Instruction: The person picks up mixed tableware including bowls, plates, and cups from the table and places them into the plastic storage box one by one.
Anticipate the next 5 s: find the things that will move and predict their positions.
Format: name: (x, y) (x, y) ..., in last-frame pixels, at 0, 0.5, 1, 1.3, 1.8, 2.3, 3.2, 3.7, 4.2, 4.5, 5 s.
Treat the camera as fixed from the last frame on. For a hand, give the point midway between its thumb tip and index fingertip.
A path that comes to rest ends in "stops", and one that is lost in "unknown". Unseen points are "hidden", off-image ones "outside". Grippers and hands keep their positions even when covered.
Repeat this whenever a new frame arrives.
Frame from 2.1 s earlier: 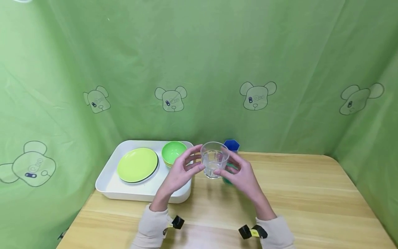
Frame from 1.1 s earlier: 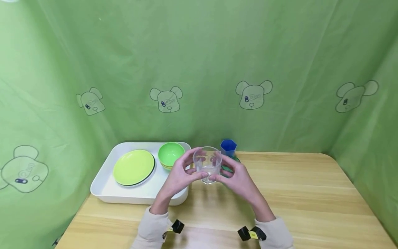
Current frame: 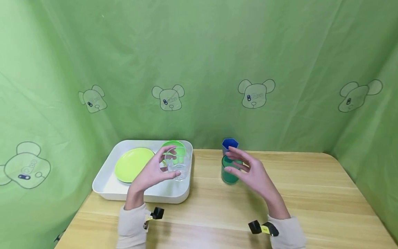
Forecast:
clear plastic cup: (176, 164) (172, 170) (174, 177) (173, 178) (174, 179) (173, 179) (175, 183) stops
translucent teal cup: (231, 170) (231, 170) (231, 170) (231, 170) (231, 170) (231, 169) (232, 167) (232, 163) (230, 160) (227, 160) (221, 161)
left hand: (188, 160) (182, 166) (183, 172) (182, 172) (182, 174) (181, 175) (179, 153) (188, 153) (195, 154) (199, 155) (203, 156)
right hand: (237, 157) (245, 155) (247, 157) (247, 160) (243, 164) (242, 165) (243, 161) (244, 157) (243, 157) (240, 157) (235, 158)

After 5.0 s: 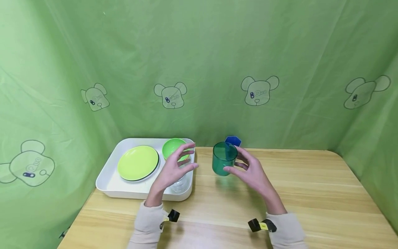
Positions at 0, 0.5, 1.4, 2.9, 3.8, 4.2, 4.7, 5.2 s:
translucent teal cup: (225, 159) (217, 161) (211, 162) (184, 159) (174, 164) (174, 166) stops
left hand: (206, 154) (212, 156) (216, 160) (192, 157) (182, 162) (182, 162) (183, 165) (183, 167)
right hand: (238, 156) (231, 158) (226, 161) (225, 161) (238, 154) (244, 149) stops

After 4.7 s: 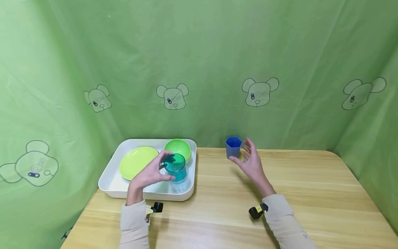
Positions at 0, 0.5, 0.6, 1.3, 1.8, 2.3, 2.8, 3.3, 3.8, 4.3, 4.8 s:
blue hexagonal cup: (233, 148) (233, 148) (233, 148) (232, 149) (231, 150) (232, 150) (232, 147) (228, 146) (225, 146) (219, 147) (211, 151)
left hand: (185, 165) (185, 167) (185, 167) (184, 165) (183, 163) (185, 159) (187, 156) (189, 152) (193, 151) (196, 150) (203, 152)
right hand: (248, 147) (246, 147) (246, 147) (244, 147) (243, 147) (243, 146) (243, 143) (240, 142) (237, 142) (232, 144) (224, 150)

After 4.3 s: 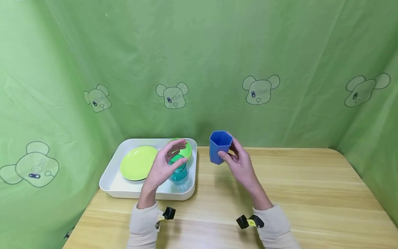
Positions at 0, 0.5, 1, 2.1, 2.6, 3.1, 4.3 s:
blue hexagonal cup: (220, 147) (211, 151) (204, 153) (203, 155) (185, 150) (174, 152) hidden
left hand: (196, 150) (203, 152) (206, 152) (209, 153) (192, 149) (181, 149) unknown
right hand: (232, 143) (224, 149) (218, 151) (218, 154) (226, 150) (243, 144) unknown

